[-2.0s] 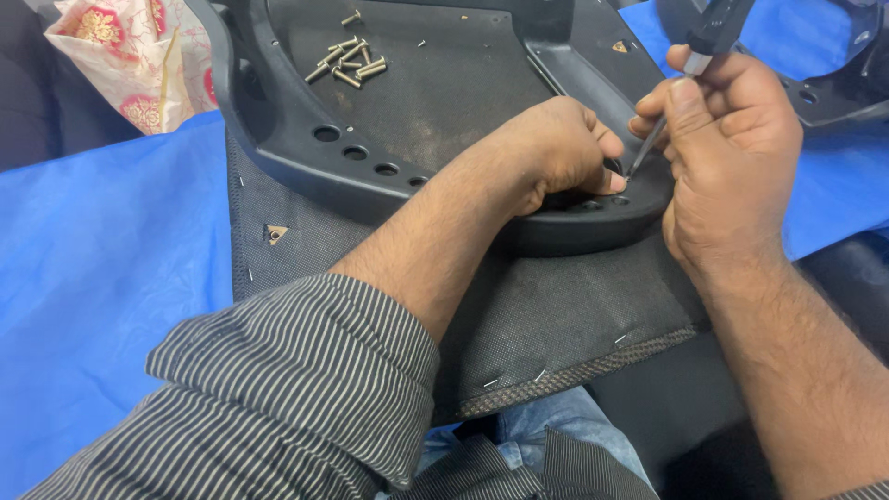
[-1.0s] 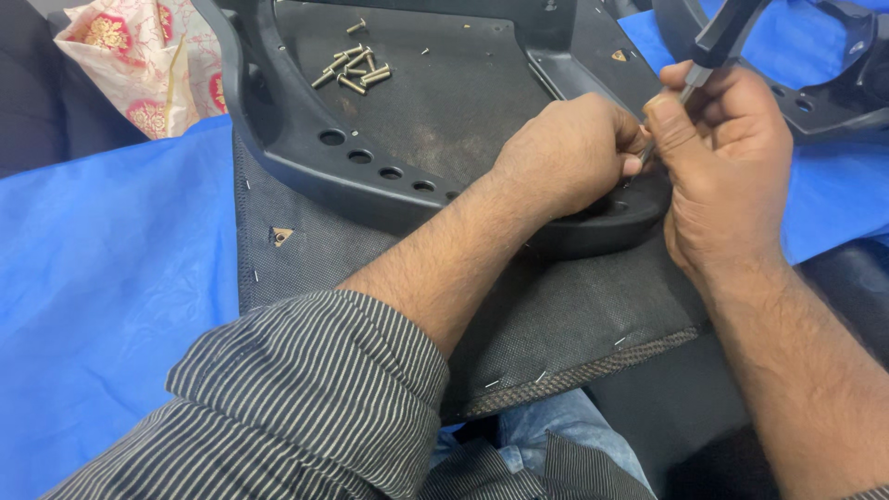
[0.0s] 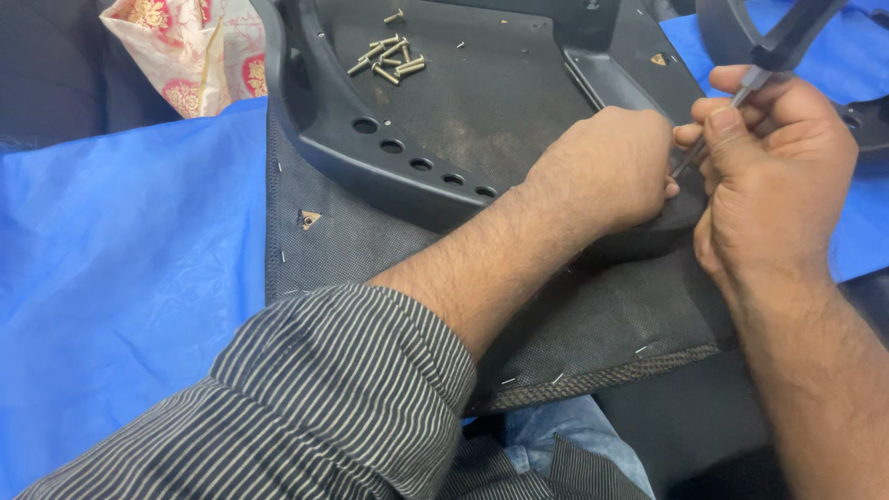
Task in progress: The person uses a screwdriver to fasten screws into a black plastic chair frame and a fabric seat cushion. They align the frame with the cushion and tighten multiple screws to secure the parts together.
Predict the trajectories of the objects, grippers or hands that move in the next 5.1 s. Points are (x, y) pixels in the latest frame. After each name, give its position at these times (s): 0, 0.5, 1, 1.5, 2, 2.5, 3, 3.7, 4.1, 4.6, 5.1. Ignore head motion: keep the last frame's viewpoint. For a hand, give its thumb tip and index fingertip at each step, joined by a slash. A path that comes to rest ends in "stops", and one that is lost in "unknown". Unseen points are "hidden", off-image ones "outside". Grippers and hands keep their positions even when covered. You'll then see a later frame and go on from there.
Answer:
black-handled screwdriver: (754, 78) (769, 77) (783, 68) (774, 62) (756, 55) (743, 56) (695, 39) (631, 87) (610, 85) (604, 88) (599, 117)
black plastic armrest frame: (439, 190) (439, 190) (439, 190) (439, 190) (439, 190) (488, 209) (556, 234) (554, 249) (550, 242) stops
left hand: (671, 191)/(640, 166) (659, 187)/(642, 174) (587, 129)/(584, 130) (508, 105)/(505, 96) (609, 161)/(599, 163) (521, 215)/(503, 171) (583, 230)/(534, 198) (623, 244)/(554, 214) (610, 190)/(593, 183) (607, 180)/(582, 176) (606, 180)/(576, 170)
right hand: (708, 106)/(722, 79) (728, 106)/(736, 72) (739, 99)/(752, 67) (736, 91)/(742, 59) (719, 82)/(727, 56) (703, 82)/(714, 61) (663, 68)/(670, 44) (613, 108)/(609, 91) (585, 122)/(593, 107) (590, 130)/(584, 115) (574, 55)/(595, 22)

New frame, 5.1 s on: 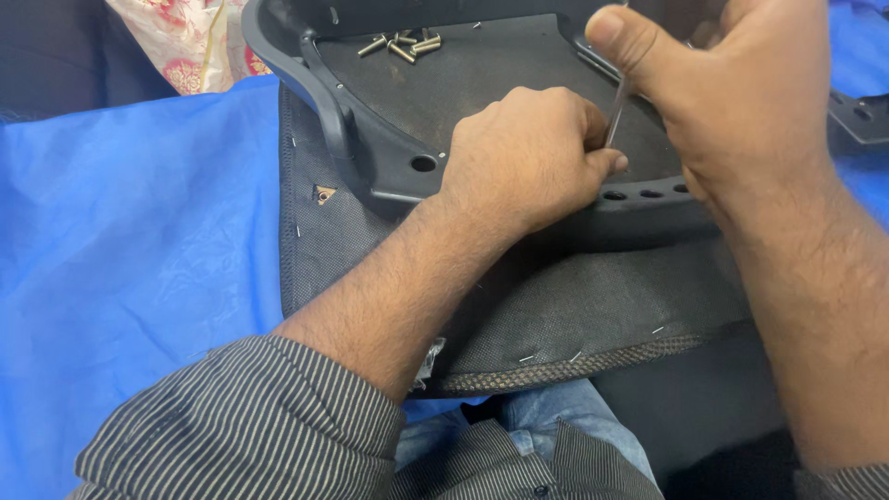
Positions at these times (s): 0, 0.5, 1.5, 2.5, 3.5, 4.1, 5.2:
black-handled screwdriver: (621, 94) (628, 66) (633, 90) (641, 53) (641, 50) (647, 51) (691, 16)
black plastic armrest frame: (576, 225) (576, 225) (576, 225) (538, 217) (531, 215) (533, 216) (520, 213)
left hand: (623, 161)/(592, 152) (643, 141)/(638, 126) (639, 151)/(621, 140) (604, 186)/(594, 174) (600, 178)/(598, 181) (600, 176)/(600, 177) (573, 106)/(557, 103)
right hand: (598, 28)/outside outside/(629, 33) (659, 37)/(621, 32) (607, 62)/(630, 29) (642, 84)/(626, 17) (640, 77)/(633, 9) (690, 36)/(698, 3)

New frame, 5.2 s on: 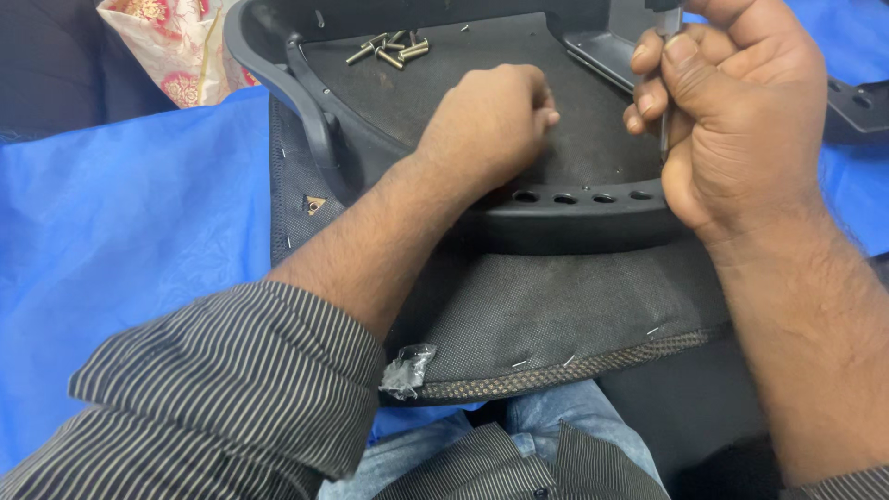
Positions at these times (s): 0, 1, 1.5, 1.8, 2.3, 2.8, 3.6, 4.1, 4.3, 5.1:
black-handled screwdriver: (668, 21) (699, 14) (776, 9) (738, 16) (661, 80) (627, 98) (620, 79) (607, 48) (611, 42) (620, 91)
black plastic armrest frame: (514, 219) (492, 235) (595, 244) (660, 234) (636, 226) (640, 234) (634, 250) stops
left hand: (560, 112)/(545, 110) (501, 225)/(477, 180) (609, 270)/(552, 217) (698, 217)/(638, 198) (550, 214)/(565, 190) (554, 211)/(567, 193) (606, 176)/(598, 170) (609, 186)/(598, 178) (613, 193)/(601, 177) (617, 201)/(579, 177)
right hand: (669, 40)/(675, 9) (699, 36)/outside (782, 32)/(771, 39) (729, 27)/outside (640, 93)/(652, 54) (623, 122)/(619, 63) (587, 108)/(627, 47) (595, 71)/(657, 10) (601, 61)/outside (618, 82)/(633, 48)

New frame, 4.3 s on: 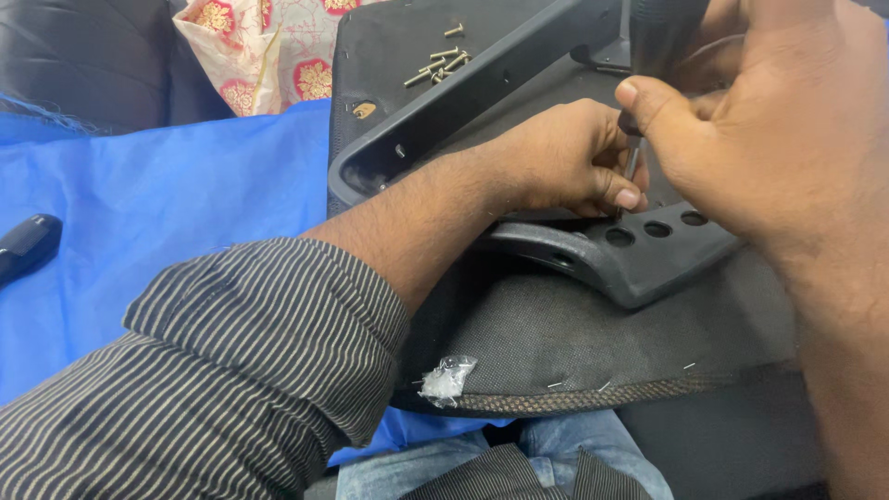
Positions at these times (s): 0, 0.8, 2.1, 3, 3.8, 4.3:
black-handled screwdriver: (653, 67) (659, 109) (646, 120) (618, 124) (636, 124) (654, 105)
black plastic armrest frame: (672, 250) (672, 250) (661, 241) (659, 240) (665, 239) (642, 256)
left hand: (643, 206)/(631, 192) (646, 213)/(611, 189) (587, 226)/(596, 215) (593, 221)/(597, 213) (607, 222)/(628, 211) (610, 221)/(616, 214)
right hand: (642, 83)/(699, 23) (659, 100)/(673, 73) (663, 77)/(649, 59) (612, 79)/(618, 96) (642, 89)/(621, 98) (598, 132)/(643, 90)

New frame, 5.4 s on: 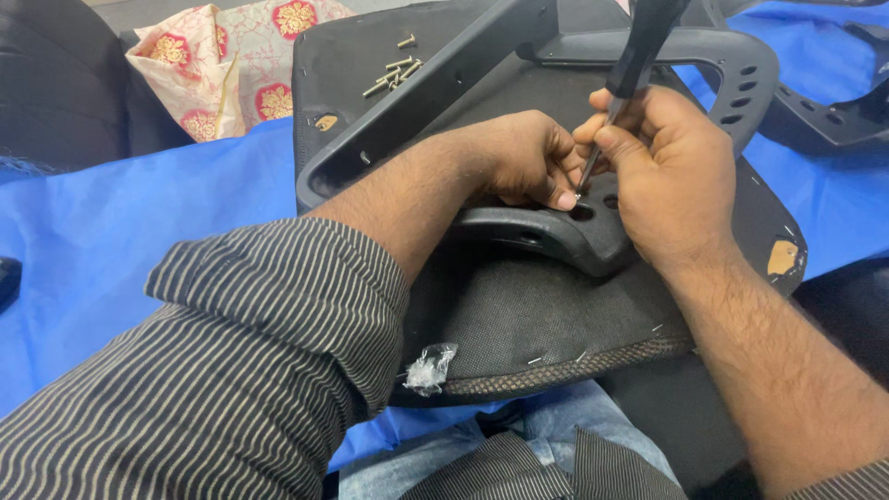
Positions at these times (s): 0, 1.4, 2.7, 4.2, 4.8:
black-handled screwdriver: (624, 81) (569, 113) (583, 100) (577, 102) (594, 90)
black plastic armrest frame: (606, 233) (599, 247) (589, 253) stops
left hand: (575, 209)/(577, 192) (567, 207)/(571, 186) (575, 217)/(561, 198) stops
right hand: (607, 129)/(598, 105) (555, 162)/(551, 143) (551, 160)/(571, 138) (550, 162)/(568, 147) (579, 152)/(572, 129)

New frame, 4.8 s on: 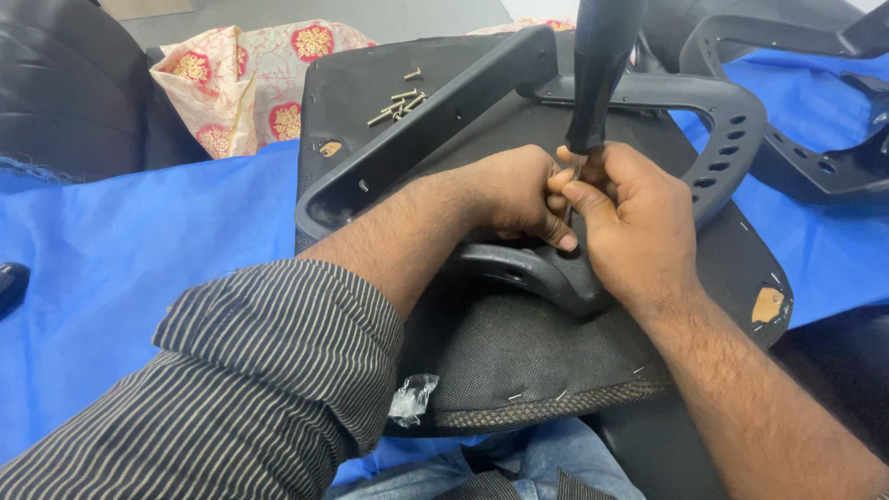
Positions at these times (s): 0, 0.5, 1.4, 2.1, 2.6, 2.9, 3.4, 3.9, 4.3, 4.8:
black-handled screwdriver: (586, 128) (594, 128) (575, 125) (651, 114) (643, 113) (647, 122) (528, 151) (448, 168) (445, 171) (431, 179)
black plastic armrest frame: (581, 285) (585, 291) (599, 270) (599, 270) (589, 263) (586, 271) (570, 291) stops
left hand: (570, 251)/(550, 226) (572, 249)/(551, 233) (572, 243)/(552, 239) (483, 185)/(498, 181) (432, 210)/(428, 215) (445, 217)/(438, 231) (397, 171)/(415, 167) (407, 215)/(414, 202) (402, 205)/(414, 189) (404, 212)/(425, 152)
right hand: (571, 185)/(565, 163) (568, 185)/(577, 173) (607, 184)/(610, 161) (646, 161)/(663, 140) (644, 153)/(659, 132) (657, 157)/(662, 139) (512, 171)/(507, 172) (433, 204)/(431, 177) (435, 212)/(426, 181) (434, 226)/(420, 189)

